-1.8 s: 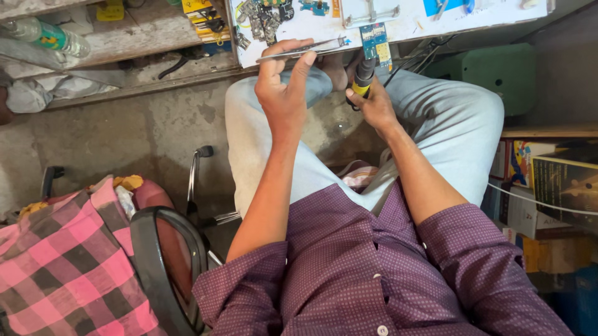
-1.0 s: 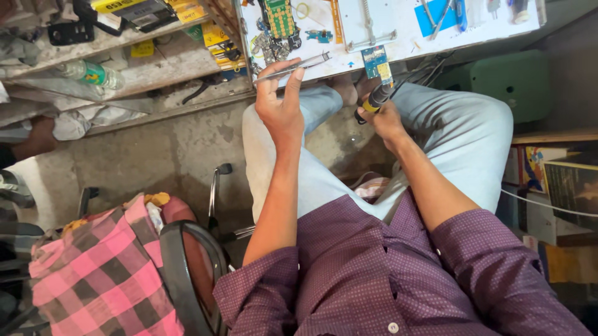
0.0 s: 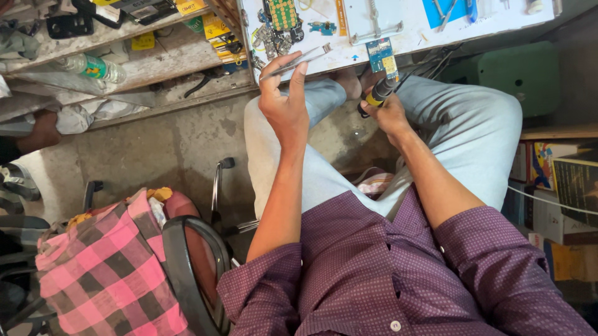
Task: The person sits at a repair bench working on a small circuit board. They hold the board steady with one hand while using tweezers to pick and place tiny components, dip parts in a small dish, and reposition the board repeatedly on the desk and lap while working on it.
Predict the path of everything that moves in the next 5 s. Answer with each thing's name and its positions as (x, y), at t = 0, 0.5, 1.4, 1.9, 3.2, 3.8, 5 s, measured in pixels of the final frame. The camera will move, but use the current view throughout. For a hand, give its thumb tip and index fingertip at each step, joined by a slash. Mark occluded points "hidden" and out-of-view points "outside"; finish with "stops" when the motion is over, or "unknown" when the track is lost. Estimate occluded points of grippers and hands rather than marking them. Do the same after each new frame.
metal tweezers: (294, 62) (277, 62) (250, 142) (255, 110) (298, 100) (297, 98) (224, 106)
yellow and black hot air gun: (378, 93) (365, 94) (341, 161) (354, 140) (382, 159) (369, 170) (391, 222)
tiny metal connector: (327, 48) (320, 98) stops
left hand: (303, 65)/(290, 57) (284, 64)/(274, 57) (234, 160)/(224, 153) (237, 115)/(223, 112) (302, 125)/(294, 128) (299, 112)/(293, 110) (378, 266)/(371, 220)
right hand: (356, 97)/(362, 87) (344, 99)/(350, 88) (325, 168)/(331, 156) (338, 150)/(344, 139) (366, 168)/(371, 155) (358, 180)/(366, 170) (365, 222)/(404, 224)

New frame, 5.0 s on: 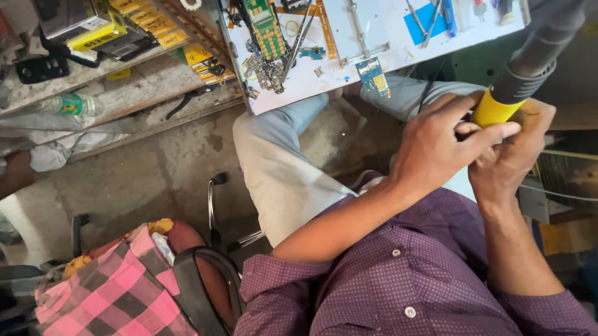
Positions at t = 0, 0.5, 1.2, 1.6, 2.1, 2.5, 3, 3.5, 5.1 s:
yellow and black hot air gun: (505, 98) (507, 83) (450, 87) (378, 76) (371, 73) (417, 91) (523, 114) (526, 76) hidden
left hand: (510, 130)/(487, 98) (513, 141)/(505, 118) (367, 192)/(375, 192) (352, 194)/(356, 193) (349, 195)/(352, 193) (355, 205)/(361, 192) (513, 149)/(508, 137) (534, 102)/(504, 84) (352, 168)/(354, 163)
right hand: (465, 116)/(507, 106) (448, 164)/(470, 133) (469, 88)/(482, 59) (384, 77)/(399, 55) (372, 73)/(390, 56) (424, 112)/(443, 81) (472, 148)/(487, 136) (480, 139)/(550, 101) unknown

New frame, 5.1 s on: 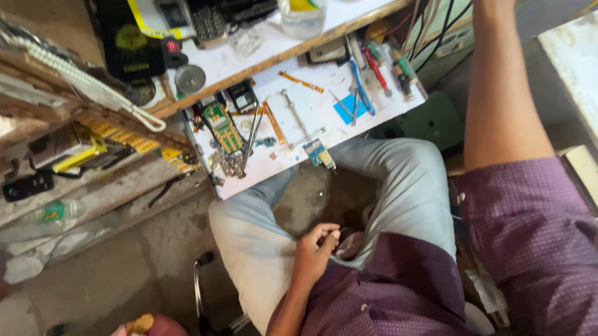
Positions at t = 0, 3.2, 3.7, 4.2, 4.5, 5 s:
metal tweezers: (251, 138) (251, 138) (251, 138) (251, 138) (255, 126) (250, 119)
left hand: (336, 233)/(337, 228) (326, 211)/(326, 205) (284, 167)/(280, 158) (279, 143)/(276, 133) (261, 135)/(252, 131) (257, 123)/(250, 124)

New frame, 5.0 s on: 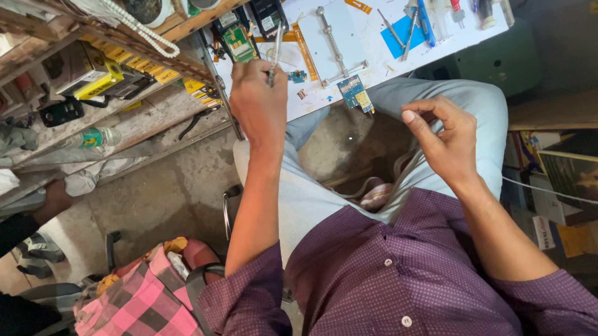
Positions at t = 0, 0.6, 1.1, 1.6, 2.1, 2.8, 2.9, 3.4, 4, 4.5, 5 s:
metal tweezers: (276, 56) (399, 148) (410, 113) (396, 111) (393, 111) (403, 83) (398, 78) (389, 59) (444, 42) (410, 52) (413, 30)
left hand: (278, 66)/(270, 67) (389, 160)/(391, 153) (327, 115)/(324, 107) (310, 109)/(306, 101) (323, 103)/(324, 70) (332, 77)/(324, 72) (332, 74)/(324, 69) (335, 78)/(328, 73) (336, 83)/(329, 78) (330, 88)/(318, 75) (333, 158)/(330, 152)
right hand: (406, 114)/(408, 109) (397, 154)/(386, 148) (420, 114)/(414, 123) (401, 110)/(402, 120) (397, 110)/(401, 119) (412, 88)/(416, 81) (410, 76)/(415, 68) (404, 51)/(408, 51) (455, 47)/(465, 45) (415, 67)/(422, 49) (413, 40)/(419, 34)

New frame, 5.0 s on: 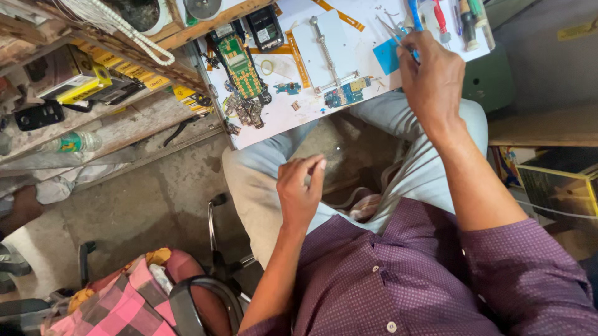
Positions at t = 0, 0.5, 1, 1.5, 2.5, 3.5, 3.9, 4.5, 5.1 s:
metal tweezers: (404, 40) (392, 37) (392, 53) stops
small round flux tin: (140, 14) (140, 14) (140, 14) (140, 14) (320, 147) (334, 162) (336, 165) (336, 164) (339, 145)
thin metal pick tool: (388, 29) (388, 29) (388, 29) (388, 29) (388, 29) (388, 29) (388, 29) (404, 21) (413, 58)
left hand: (323, 163)/(320, 157) (327, 173)/(324, 165) (265, 126)/(255, 113) (180, 47)/(142, 26) (311, 162)/(310, 152) (345, 173)/(324, 154) (347, 175)/(327, 156) (347, 175)/(328, 154) (348, 159)/(330, 130)
right hand: (402, 51)/(407, 46) (402, 52)/(405, 44) (405, 105)/(410, 105) (369, 157)/(368, 151) (337, 169)/(340, 125) (418, 36)/(407, 28) (413, 38)/(409, 23) (420, 24)/(419, 25) (425, 60)/(424, 50)

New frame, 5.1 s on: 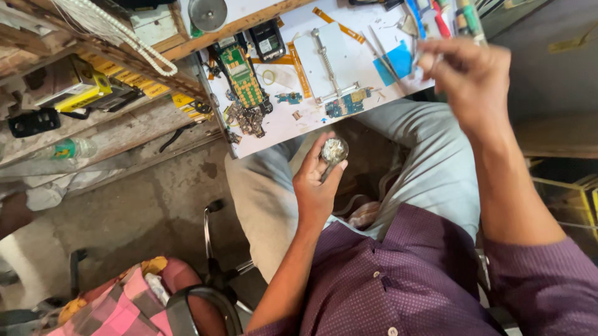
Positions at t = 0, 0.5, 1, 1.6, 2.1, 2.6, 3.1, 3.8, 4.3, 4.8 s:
thin metal pick tool: (418, 58) (366, 151) (361, 149) (359, 152) (356, 153) (359, 153) (382, 108) (375, 106) stops
right hand: (423, 65)/(421, 55) (369, 161)/(363, 149) (363, 160)/(355, 148) (362, 162)/(353, 148) (364, 167)/(350, 150) (362, 161)/(353, 149) (389, 121)/(378, 109) (388, 120)/(373, 107) stops

